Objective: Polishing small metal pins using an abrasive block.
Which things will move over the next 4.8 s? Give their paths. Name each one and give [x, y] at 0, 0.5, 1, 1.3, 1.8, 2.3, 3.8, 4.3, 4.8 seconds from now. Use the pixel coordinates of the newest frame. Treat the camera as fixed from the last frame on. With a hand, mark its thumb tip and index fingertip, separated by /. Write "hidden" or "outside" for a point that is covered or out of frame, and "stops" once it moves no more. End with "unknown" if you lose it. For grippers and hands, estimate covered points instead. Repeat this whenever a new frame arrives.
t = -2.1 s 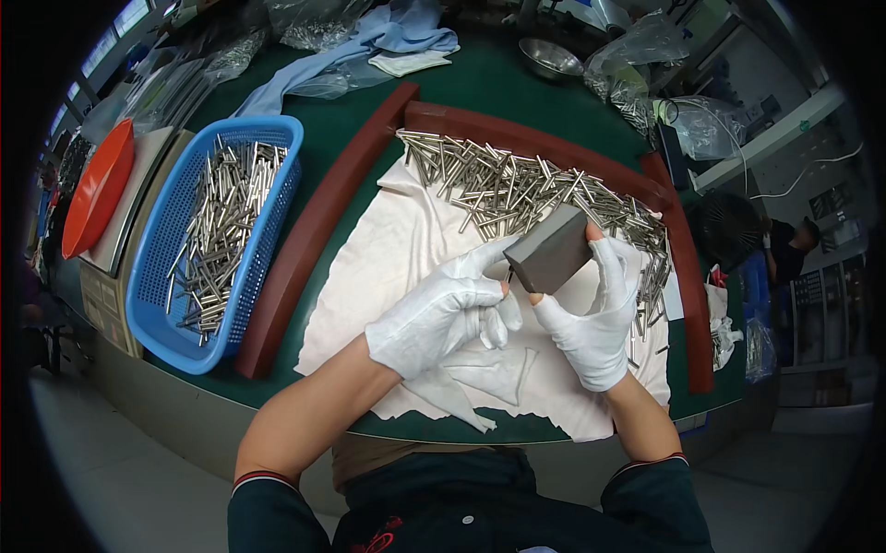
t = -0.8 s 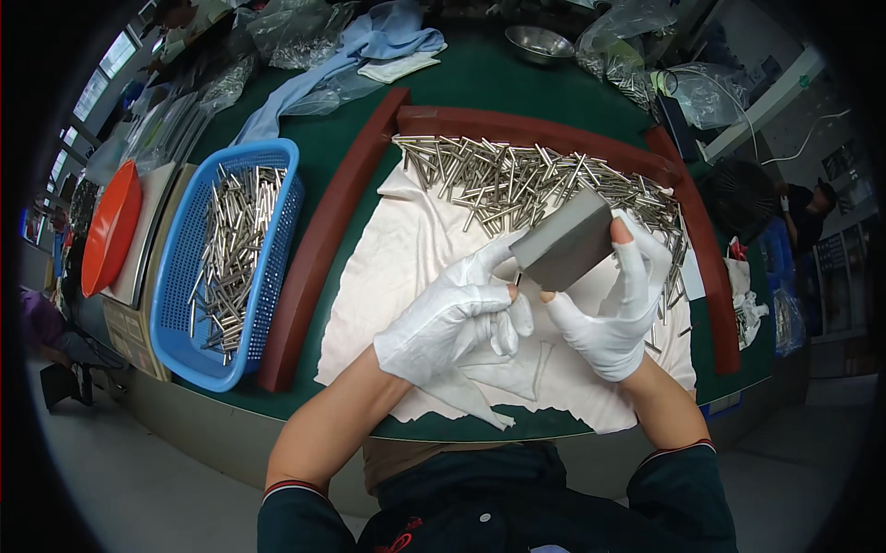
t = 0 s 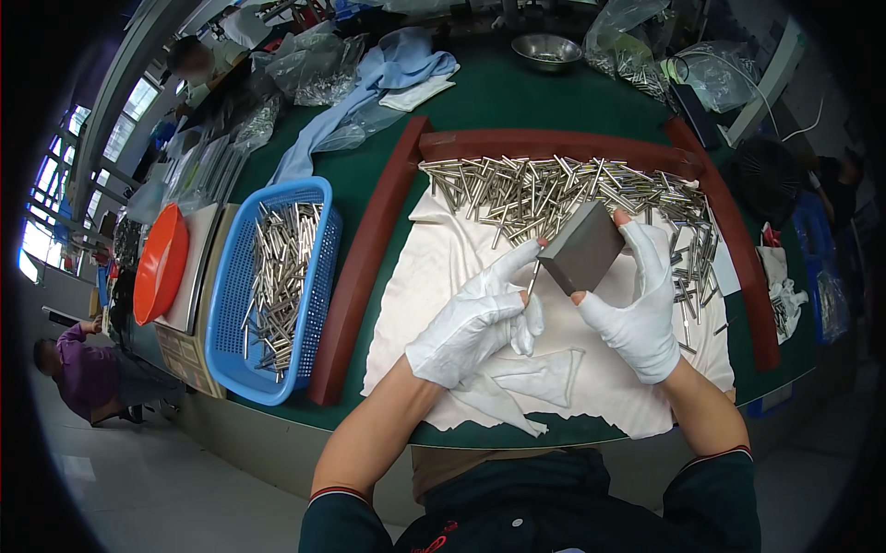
gray abrasive block: [581, 249] [570, 254] [573, 257] [566, 254] [563, 262] [661, 191] [726, 169] [724, 164] [683, 179]
small metal pin: [533, 276] [534, 284] [542, 290] [535, 289] [535, 298] [429, 228] hidden hidden hidden
left hand: [522, 294]/[537, 246] [537, 291]/[538, 248] [543, 303]/[543, 258] [539, 300]/[538, 250] [534, 311]/[544, 267] [406, 242]/[413, 231] [533, 252]/[544, 247] [637, 248]/[632, 242] [571, 256]/[571, 251]
right hand: [576, 297]/[612, 213] [576, 301]/[597, 219] [580, 304]/[595, 221] [571, 298]/[593, 222] [572, 303]/[590, 227] [636, 229]/[693, 174] [728, 187]/[735, 180] [725, 185]/[734, 174] [681, 199]/[701, 176]

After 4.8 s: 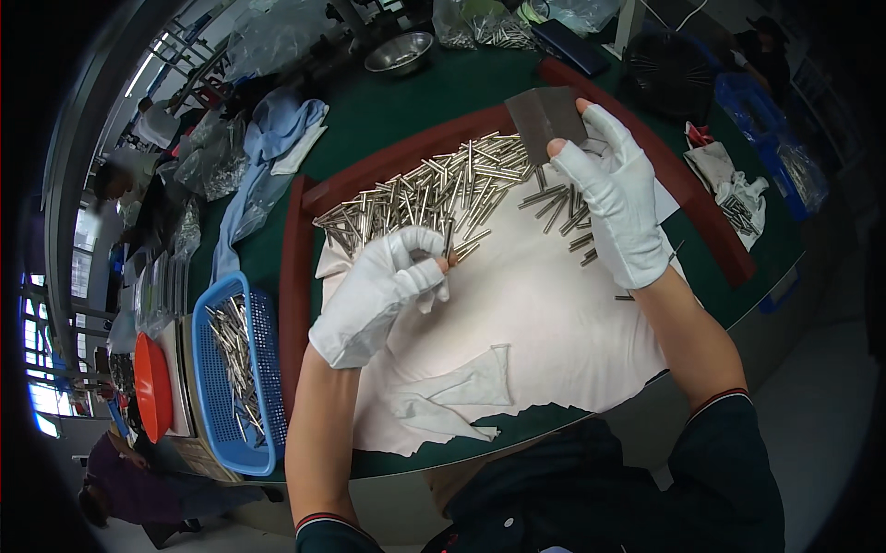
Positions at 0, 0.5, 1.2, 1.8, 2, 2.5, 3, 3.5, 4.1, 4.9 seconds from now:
gray abrasive block: [545, 123] [461, 158] [462, 207] [427, 261] [425, 265] [435, 246] [428, 265] [418, 269] [413, 275] [438, 247]
small metal pin: [448, 239] [387, 272] [383, 278] [400, 295] [405, 308] [403, 293] [403, 301] [414, 314] [398, 321] [417, 303]
left hand: [444, 262]/[448, 254] [378, 301]/[394, 278] [380, 307]/[390, 275] [392, 321]/[398, 265] [402, 320]/[411, 264] [398, 317]/[404, 270] [401, 320]/[407, 269] [405, 315]/[421, 272] [391, 337]/[424, 292] [392, 312]/[413, 269]
right hand: [542, 148]/[574, 108] [461, 211]/[488, 125] [481, 252]/[471, 166] [455, 301]/[431, 218] [453, 302]/[430, 221] [462, 286]/[444, 203] [460, 301]/[426, 225] [452, 307]/[420, 222] [439, 315]/[413, 225] [455, 297]/[450, 193]

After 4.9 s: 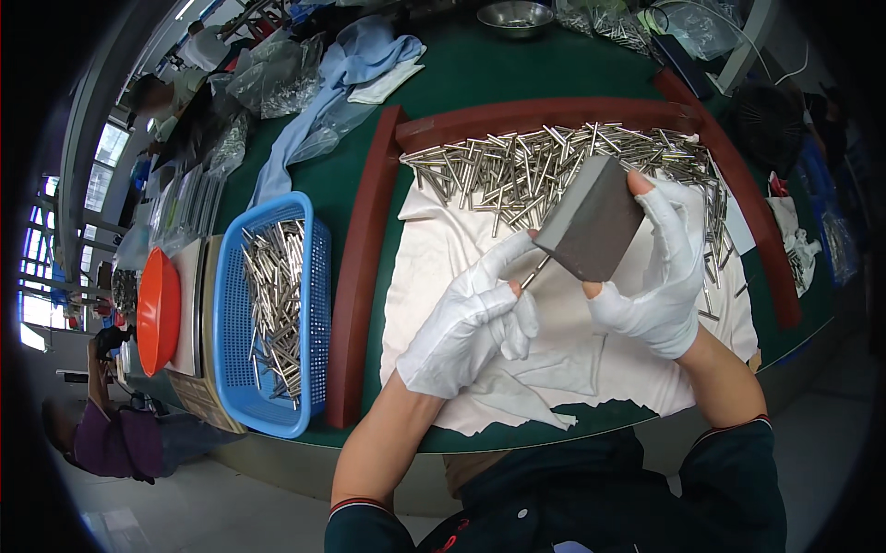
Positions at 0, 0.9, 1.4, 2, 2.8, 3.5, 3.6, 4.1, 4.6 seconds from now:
gray abrasive block: [590, 220] [557, 243] [559, 245] [550, 243] [555, 252] [558, 248] [572, 248] [585, 243] [592, 221]
small metal pin: [534, 272] [530, 291] [533, 297] hidden hidden [543, 298] [534, 288] [536, 258] [525, 253]
left hand: [518, 277]/[525, 235] [534, 295]/[541, 252] [528, 295]/[543, 270] [534, 306]/[547, 275] [522, 309]/[526, 245] [537, 316]/[550, 257] [531, 318]/[548, 257] [526, 305]/[546, 240] [524, 290]/[526, 227]
right hand: [583, 276]/[628, 172] [558, 290]/[587, 193] [557, 296]/[593, 196] [556, 289]/[587, 193] [564, 296]/[585, 207] [566, 294]/[587, 200] [568, 297]/[595, 205] [573, 291]/[614, 209] [588, 270]/[626, 182]

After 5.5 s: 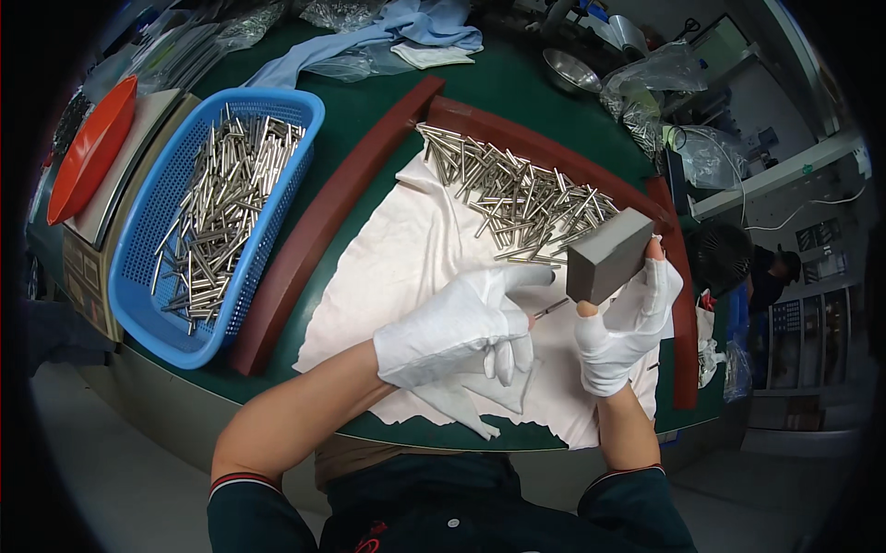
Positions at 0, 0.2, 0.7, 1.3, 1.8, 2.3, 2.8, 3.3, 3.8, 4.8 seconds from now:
gray abrasive block: [609, 256] [568, 270] [566, 273] [561, 270] [567, 272] [558, 263] [568, 273] [559, 275] [563, 271] [584, 248]
small metal pin: [551, 307] [525, 283] [523, 293] [519, 292] [521, 291] [522, 291] [523, 292] [517, 297] [533, 318] [507, 261]
left hand: [531, 319]/[545, 287] [523, 298]/[530, 259] [525, 308]/[534, 271] [514, 304]/[529, 266] [512, 300]/[536, 265] [527, 329]/[540, 327] [513, 297]/[533, 279] [524, 301]/[537, 274] [526, 319]/[542, 315] [477, 276]/[508, 247]
right hand: [561, 298]/[652, 241] [549, 313]/[617, 247] [540, 317]/[612, 249] [537, 312]/[616, 247] [535, 317]/[614, 250] [528, 315]/[612, 249] [544, 317]/[616, 250] [532, 316]/[606, 248] [530, 318]/[613, 250] [629, 256]/[569, 247]

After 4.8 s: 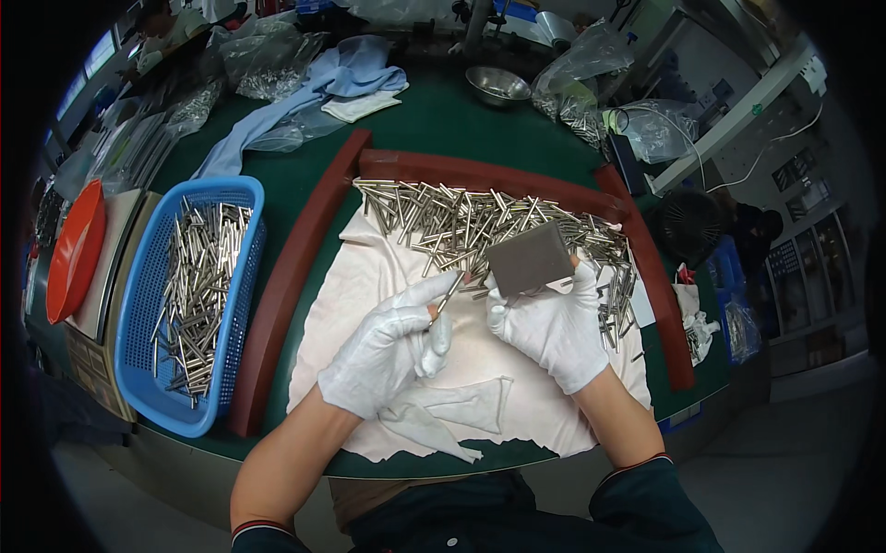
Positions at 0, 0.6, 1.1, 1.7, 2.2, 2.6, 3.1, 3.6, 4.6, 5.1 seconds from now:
gray abrasive block: [529, 259] [528, 255] [521, 257] [511, 266] [509, 266] [505, 267] [531, 252] [523, 251] [521, 253] [536, 246]
right hand: [575, 255]/[515, 260] [565, 254]/[506, 263] [565, 255]/[504, 264] [507, 297]/[539, 243] [499, 306]/[546, 235] [494, 311]/[547, 235] [578, 249]/[505, 253] [568, 257]/[515, 250] [529, 289]/[538, 222] [566, 244]/[571, 203]

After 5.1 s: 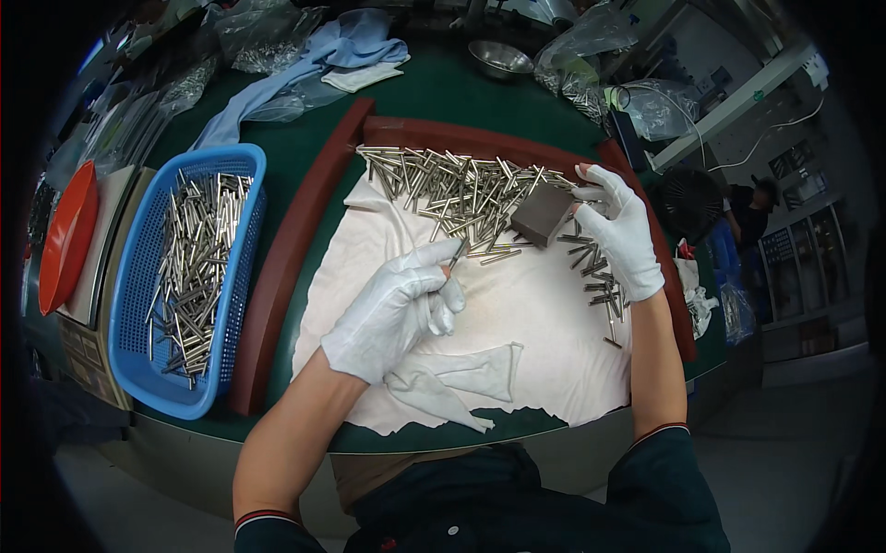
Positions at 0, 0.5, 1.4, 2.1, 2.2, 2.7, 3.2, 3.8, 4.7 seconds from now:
gray abrasive block: [543, 214] [542, 218] [551, 216] [555, 232] [555, 232] [555, 231] [523, 202] [500, 247] [499, 244]
small metal pin: [454, 257] [457, 255] [454, 250] [448, 250] [449, 252] [448, 254] [449, 249] [457, 262] [471, 279]
left hand: [437, 282]/[463, 247] [434, 273]/[453, 247] [434, 275]/[453, 243] [434, 270]/[451, 241] [433, 271]/[451, 242] [432, 273]/[452, 243] [437, 272]/[449, 245] [444, 278]/[457, 257] [463, 285]/[478, 274]
right hand: [573, 212]/[577, 173] [539, 238]/[568, 173] [560, 246]/[566, 171] [569, 267]/[579, 198] [568, 264]/[575, 199] [563, 259]/[567, 199] [518, 249]/[543, 175] [493, 290]/[526, 205] [486, 293]/[531, 207]

